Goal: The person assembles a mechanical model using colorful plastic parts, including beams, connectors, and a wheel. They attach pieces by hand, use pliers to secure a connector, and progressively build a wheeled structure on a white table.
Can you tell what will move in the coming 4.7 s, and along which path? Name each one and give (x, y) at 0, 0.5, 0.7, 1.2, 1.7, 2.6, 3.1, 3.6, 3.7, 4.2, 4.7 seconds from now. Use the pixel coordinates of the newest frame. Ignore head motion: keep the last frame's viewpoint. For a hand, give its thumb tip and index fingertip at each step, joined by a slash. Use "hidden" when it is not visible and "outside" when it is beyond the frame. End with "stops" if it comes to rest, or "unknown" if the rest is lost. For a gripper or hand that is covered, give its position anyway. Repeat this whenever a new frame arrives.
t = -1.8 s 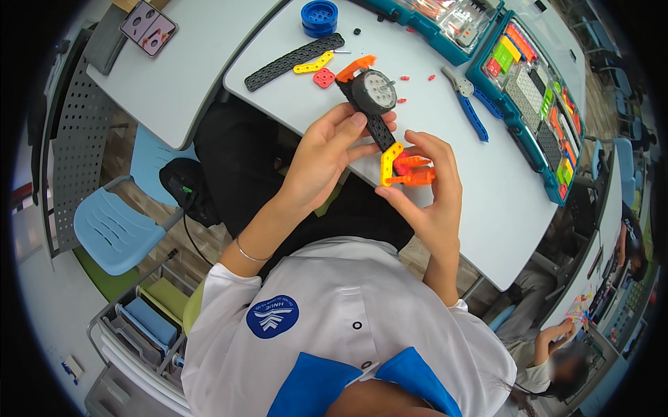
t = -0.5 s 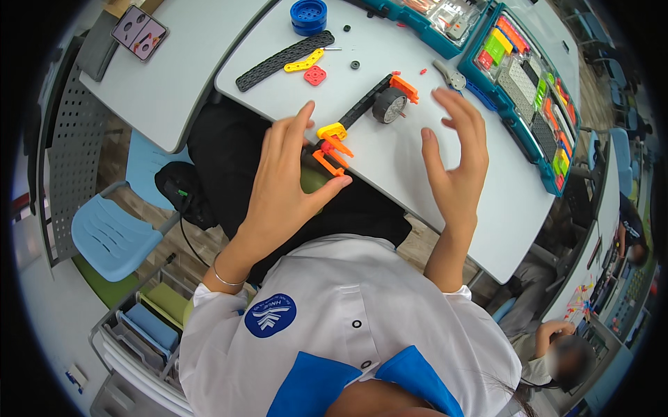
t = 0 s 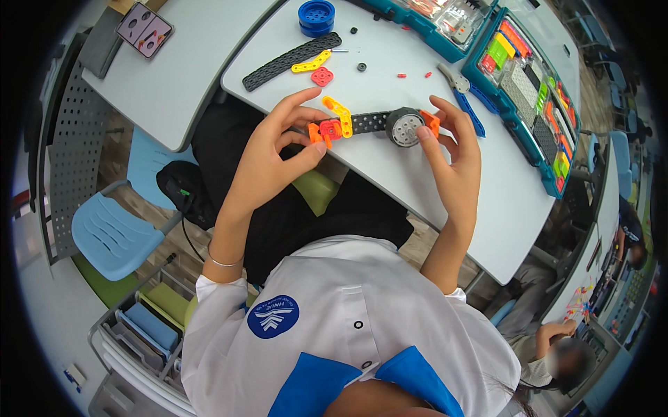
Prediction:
long black perforated beam: (291, 58) (291, 58) (291, 58) (290, 60) (272, 55) (303, 68) (352, 58) (343, 52) (274, 37) (286, 57) (281, 58)
short metal shaft: (340, 51) (340, 51) (340, 51) (340, 51) (340, 51) (343, 87) (346, 116) (351, 96) (368, 80) (377, 72) (373, 78)
left hand: (322, 146)/(321, 92) (324, 138)/(325, 93) (306, 132)/(306, 90) (266, 83)/(258, 57) (227, 90)/(222, 74) (240, 121)/(245, 93) (300, 101)/(291, 75) (286, 89)/(278, 69) (239, 68)/(235, 57) (248, 76)/(233, 63) (323, 84)/(313, 69)
right hand: (418, 130)/(432, 101) (416, 135)/(423, 116) (415, 138)/(423, 119) (415, 142)/(423, 120) (431, 144)/(439, 117) (363, 46)/(361, 43) (354, 125)/(345, 126) (367, 106)/(352, 104) (382, 94)/(367, 87) (389, 80)/(384, 78) (386, 82)/(381, 82)

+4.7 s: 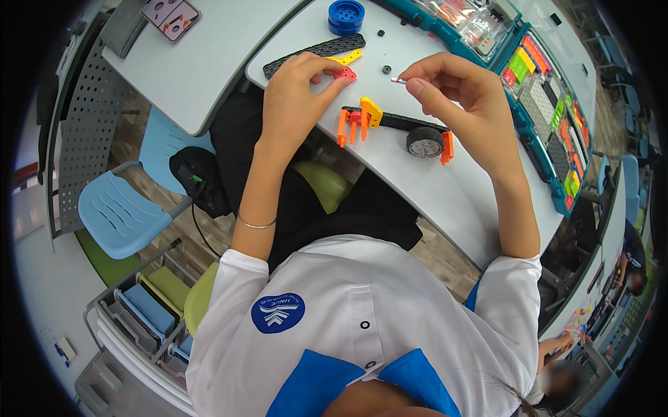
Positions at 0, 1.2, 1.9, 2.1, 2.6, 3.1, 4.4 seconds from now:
long black perforated beam: (313, 52) (313, 52) (313, 52) (313, 52) (313, 52) (313, 52) (364, 79)
red square plate: (347, 75) (370, 88) (372, 109) (372, 113) (370, 117) (388, 108) (403, 80)
short metal shaft: (399, 80) (389, 86) (384, 113) (383, 115) hidden hidden (392, 96)
left hand: (347, 83)/(339, 68) (362, 94)/(379, 67) (368, 119)/(374, 90) (366, 113)/(379, 93) (364, 112)/(378, 99) (382, 124)/(392, 72) (331, 76)/(336, 60)
right hand: (412, 86)/(406, 85) (407, 95)/(403, 85) (396, 120)/(398, 110) (398, 129)/(398, 112) (386, 136)/(390, 119) (403, 122)/(392, 101) (409, 99)/(398, 61)

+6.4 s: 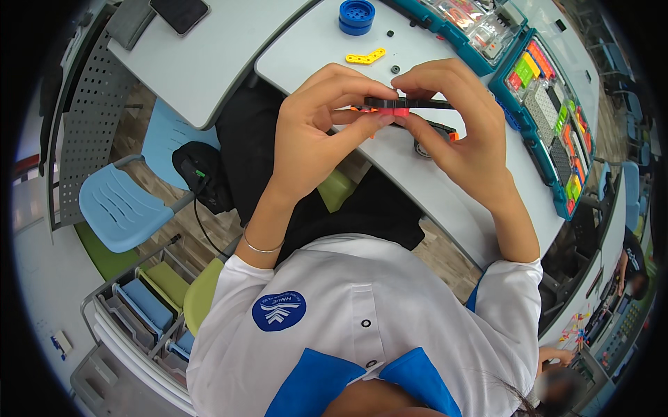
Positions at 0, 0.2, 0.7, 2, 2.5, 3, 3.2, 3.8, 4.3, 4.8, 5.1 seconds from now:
long black perforated beam: (428, 104) (428, 101) (416, 125) (381, 140) (390, 186) (397, 182) (396, 183) (394, 185) (386, 190) (382, 172) (377, 171)
red square plate: (395, 112) (388, 97) (390, 95) (313, 110) (350, 169) (356, 167) (356, 167) (352, 171) (349, 170) (359, 159) (356, 161)
short metal shaft: (401, 95) (385, 78) (390, 96) hidden hidden (354, 186) (354, 186) hidden hidden (355, 178) hidden
left hand: (381, 120)/(390, 88) (380, 107)/(377, 79) (381, 106)/(380, 82) (299, 116)/(304, 94) (339, 162)/(338, 168) (342, 184)/(353, 151) (340, 180)/(352, 156) (347, 181)/(348, 158) (344, 175)/(343, 153) (353, 163)/(347, 152) (356, 170)/(344, 151)
right hand: (408, 113)/(401, 84) (407, 109)/(402, 83) (409, 106)/(399, 78) (441, 110)/(417, 87) (404, 203)/(392, 173) (408, 198)/(396, 171) (406, 197)/(395, 172) (403, 202)/(392, 173) (395, 207)/(385, 180) (403, 187)/(391, 164) (406, 189)/(387, 160)

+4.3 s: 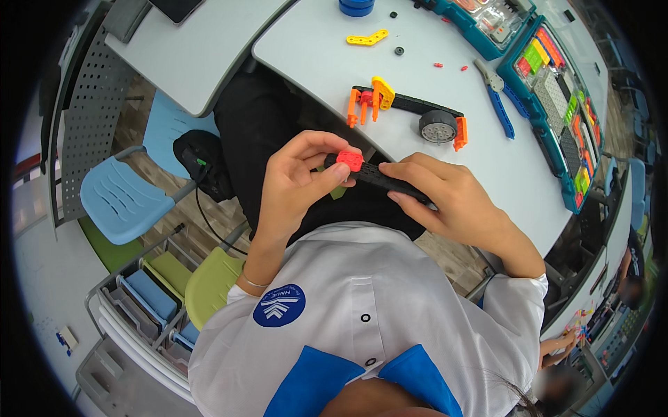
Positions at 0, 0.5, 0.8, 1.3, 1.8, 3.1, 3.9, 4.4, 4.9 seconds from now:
long black perforated beam: (388, 181) (384, 163) (379, 162) (391, 160) (379, 153) (382, 154) (381, 175) (385, 172) (392, 177)
red square plate: (350, 161) (360, 149) (358, 151) (365, 150) (364, 145) (359, 149) (355, 163) (356, 142) (368, 146)
left hand: (344, 166)/(344, 142) (354, 153)/(348, 141) (357, 161)/(346, 140) (363, 156)/(348, 147) (363, 152)/(348, 141) (350, 152)/(341, 142) (343, 169)/(339, 148) (343, 147)/(341, 131) (359, 158)/(348, 130)
right hand: (398, 199)/(388, 171) (407, 179)/(394, 154) (410, 180)/(390, 149) (421, 177)/(407, 144) (408, 178)/(395, 145) (404, 179)/(393, 155) (388, 201)/(382, 182) (412, 164)/(417, 139) (434, 77)/(431, 70)

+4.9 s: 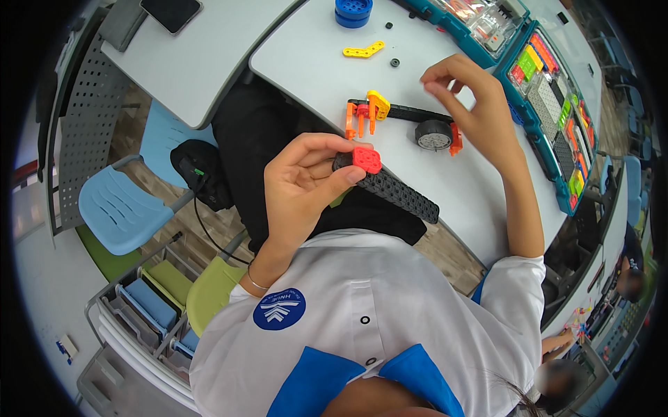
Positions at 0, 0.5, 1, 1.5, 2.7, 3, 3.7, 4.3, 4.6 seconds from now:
long black perforated beam: (390, 189) (403, 212) (390, 228) (375, 232) (369, 199) (362, 197) (370, 195) (378, 197) (359, 180)
red square plate: (366, 160) (377, 158) (373, 159) (412, 164) (414, 159) (412, 163) (420, 156) (419, 166) (473, 86)
short metal shaft: hidden hidden hidden (380, 178) (376, 173) (375, 172) hidden hidden (362, 135)
small red pin: (424, 81) hidden hidden hidden hidden hidden hidden hidden (355, 130)
small red pin: (459, 77) (459, 77) (459, 77) (459, 77) (459, 77) (459, 77) (459, 77) (459, 77) (446, 94)
left hand: (358, 171)/(347, 143) (371, 163)/(367, 151) (362, 152)/(362, 135) (370, 152)/(378, 147) (373, 177)/(374, 147) (375, 171)/(387, 145) (379, 175)/(382, 136) (382, 185)/(382, 143) (350, 145)/(353, 111)
right hand: (431, 88)/(428, 82) (393, 177)/(393, 165) (381, 176)/(380, 160) (389, 174)/(389, 163) (394, 166)/(394, 156) (392, 167)/(393, 156) (399, 162)/(401, 153) (393, 170)/(395, 160) (453, 88)/(451, 71)

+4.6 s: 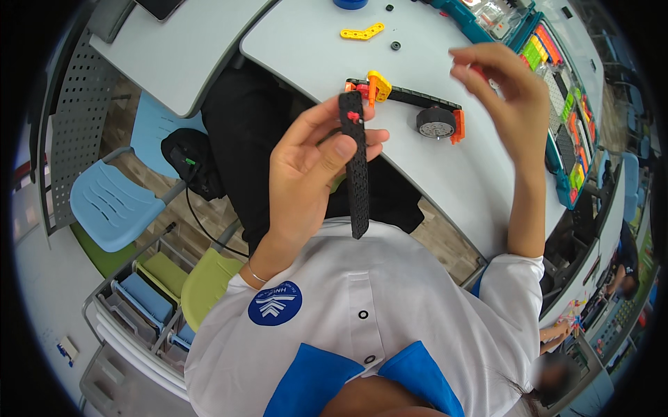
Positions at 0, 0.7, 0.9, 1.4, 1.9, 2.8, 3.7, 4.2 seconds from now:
long black perforated beam: (357, 169) (370, 171) (377, 175) (380, 176) (380, 188) (380, 189) (381, 197) (378, 193)
red square plate: (478, 73) (431, 138) (421, 145) (420, 149) (432, 134) (413, 121) (387, 148) (384, 144)
short metal shaft: (360, 121) (368, 134) (373, 137) (365, 147) (382, 148) (379, 140) hidden hidden
small red pin: (353, 116) (359, 129) (363, 132) (384, 151) (376, 143) (372, 132) hidden hidden
small red pin: (446, 83) (400, 139) (381, 141) (385, 147) (388, 153) (385, 146) hidden hidden
left hand: (348, 132)/(350, 96) (356, 142)/(365, 108) (362, 152)/(369, 116) (379, 179)/(375, 125) (370, 165)/(379, 128) (367, 149)/(376, 120) (361, 155)/(389, 128) (362, 150)/(387, 127)
right hand: (457, 74)/(455, 56) (407, 146)/(409, 137) (395, 151)/(395, 138) (395, 160)/(401, 151) (411, 146)/(411, 136) (419, 150)/(404, 94) (396, 176)/(384, 132) (391, 162)/(382, 136)

